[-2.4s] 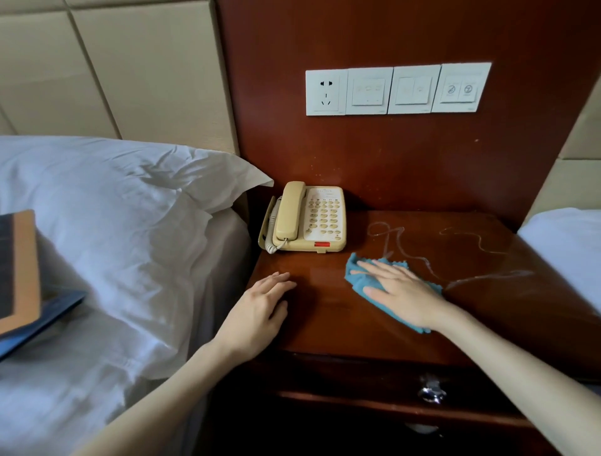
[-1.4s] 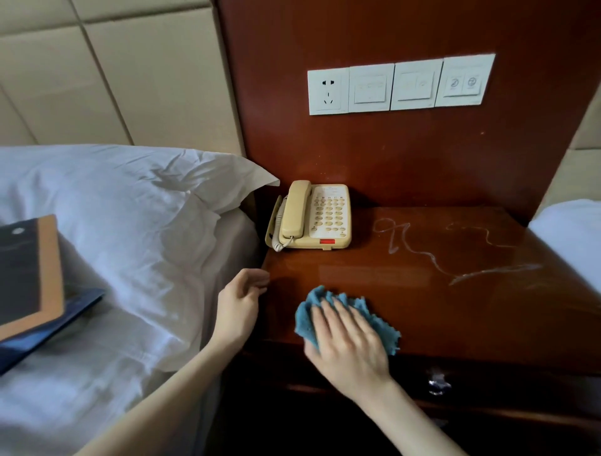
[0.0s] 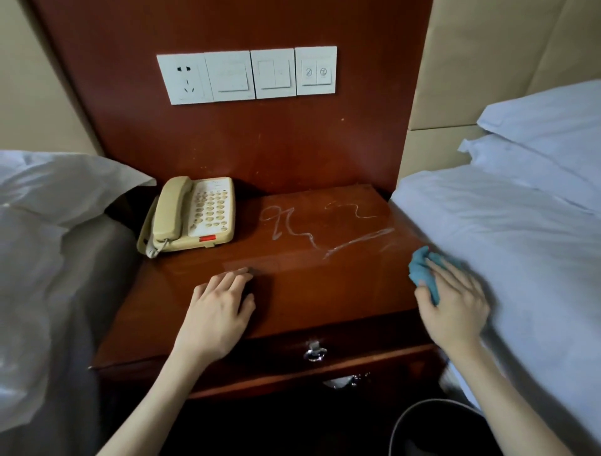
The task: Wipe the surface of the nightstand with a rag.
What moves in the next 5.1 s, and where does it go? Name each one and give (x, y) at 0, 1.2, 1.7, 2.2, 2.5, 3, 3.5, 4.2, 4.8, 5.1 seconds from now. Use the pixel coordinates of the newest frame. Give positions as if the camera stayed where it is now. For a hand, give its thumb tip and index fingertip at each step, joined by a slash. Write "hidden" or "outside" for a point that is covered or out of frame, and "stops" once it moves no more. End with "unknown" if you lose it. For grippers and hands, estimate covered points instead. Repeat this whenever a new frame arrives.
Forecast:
blue rag: (430, 271) (377, 245) (334, 253) (347, 242) (310, 252) (301, 245) (283, 241) (270, 208) (277, 233) (277, 216)
right hand: (428, 280)/(425, 265) (347, 246)/(342, 224) (302, 256)/(295, 235) (319, 241)/(315, 222) (286, 256)/(275, 237) (281, 254)/(265, 236) (259, 248)/(248, 231) (242, 207)/(239, 199) (250, 235)/(244, 218) (252, 216)/(252, 200)

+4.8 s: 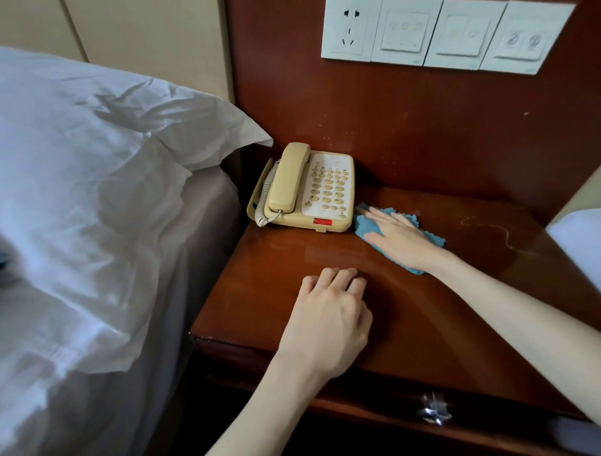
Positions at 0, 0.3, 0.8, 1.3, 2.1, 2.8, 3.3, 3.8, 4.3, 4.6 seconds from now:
blue rag: (396, 237) (396, 216) (432, 209) (520, 230) (508, 277) (593, 358) (588, 302) (546, 249) (512, 215) (505, 215)
left hand: (364, 302)/(361, 284) (364, 302)/(360, 286) (362, 300)/(365, 277) (356, 300)/(361, 278) (357, 300)/(360, 278) (386, 316)/(387, 301) (390, 313)/(385, 294) stops
right hand: (365, 231)/(360, 207) (368, 207)/(369, 188) (402, 198)/(410, 184) (495, 213)/(503, 206) (468, 262)/(463, 238) (536, 331)/(526, 291) (547, 270)/(566, 267) (527, 221)/(537, 227) (506, 197)/(513, 200) (480, 196)/(483, 194)

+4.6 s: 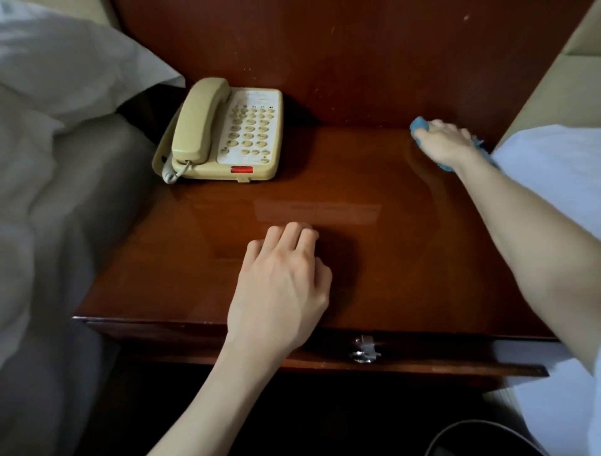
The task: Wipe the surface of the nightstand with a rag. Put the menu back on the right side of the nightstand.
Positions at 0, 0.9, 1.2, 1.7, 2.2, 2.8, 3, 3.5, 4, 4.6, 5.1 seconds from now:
blue rag: (446, 144) (465, 240) (559, 310) outside outside outside outside outside outside hidden hidden
left hand: (316, 259)/(311, 242) (316, 258)/(315, 237) (317, 258)/(316, 236) (313, 259)/(314, 237) (312, 263)/(312, 241) (309, 263)/(312, 243) (309, 264)/(313, 242) (306, 259)/(326, 244) (141, 213)/(171, 205) outside outside
right hand: (421, 125)/(426, 124) (380, 219)/(364, 196) (400, 251)/(387, 216) (419, 301)/(421, 274) (550, 388)/(547, 353) (410, 415)/(410, 384) (398, 430)/(405, 391) (420, 422)/(422, 435) (269, 276)/(258, 285) outside outside

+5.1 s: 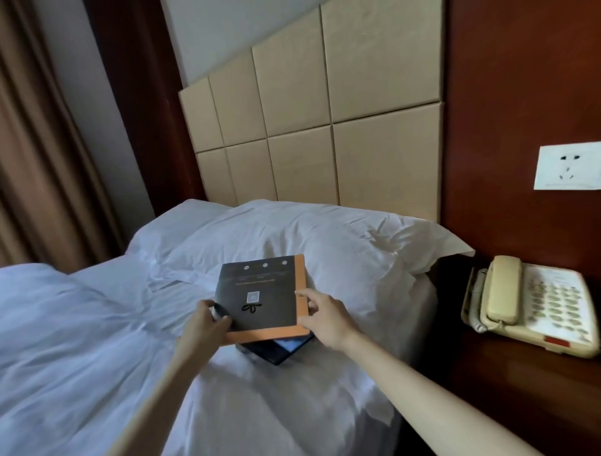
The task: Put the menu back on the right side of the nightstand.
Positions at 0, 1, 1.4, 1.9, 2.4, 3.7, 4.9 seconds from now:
dark menu with orange border: (262, 298) (516, 239) outside outside outside outside outside
left hand: (226, 321)/(216, 310) (488, 265)/(497, 250) outside outside outside outside outside
right hand: (302, 320)/(294, 292) outside outside outside outside outside outside

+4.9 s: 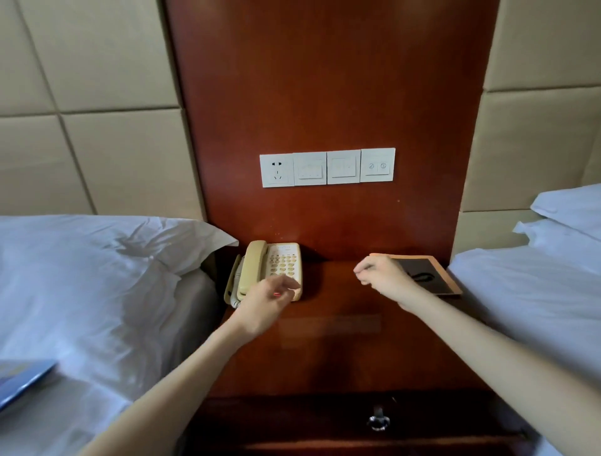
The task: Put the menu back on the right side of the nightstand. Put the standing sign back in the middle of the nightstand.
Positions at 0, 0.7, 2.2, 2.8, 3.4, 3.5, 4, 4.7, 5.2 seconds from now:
blue standing sign: (21, 378) (21, 378) (199, 245) (311, 239) (330, 220) (331, 223) (333, 240) stops
left hand: (292, 289)/(302, 288) (3, 339)/(25, 329) (153, 276)/(133, 229) (285, 259)/(279, 253) (308, 229)/(310, 236) (309, 229)/(310, 235) (313, 238)/(315, 242) (305, 229)/(309, 230) (275, 248)/(283, 251)
right hand: (359, 274)/(353, 276) (128, 315)/(119, 314) (228, 231)/(236, 189) (328, 215)/(341, 200) (346, 218)/(340, 219) (347, 220)/(341, 222) (350, 235)/(346, 236) (357, 242)/(355, 245) (330, 249)/(325, 253)

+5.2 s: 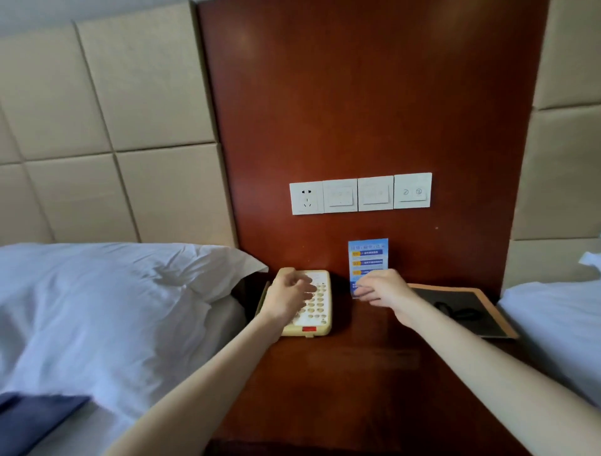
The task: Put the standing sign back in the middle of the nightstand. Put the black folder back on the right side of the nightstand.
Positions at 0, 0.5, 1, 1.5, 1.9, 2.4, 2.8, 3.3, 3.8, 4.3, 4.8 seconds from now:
black folder: (34, 420) (34, 420) (34, 420) outside outside (172, 324) (312, 311) (399, 307) (420, 293) (435, 299) (434, 307)
left hand: (302, 280)/(310, 283) (156, 335)/(169, 332) outside outside outside (158, 313)/(157, 310) (285, 323)/(277, 309) (361, 327)/(361, 322) (406, 314)/(401, 309) (427, 311)/(418, 317) (430, 321)/(417, 319)
right hand: (360, 282)/(355, 287) (256, 300)/(250, 304) (119, 382)/(113, 385) (45, 427)/(55, 422) (46, 402)/(47, 399) (245, 317)/(240, 311) (361, 286)/(349, 266) (434, 269)/(444, 255) (435, 321)/(439, 308) (455, 314)/(460, 301) (462, 322)/(461, 306)

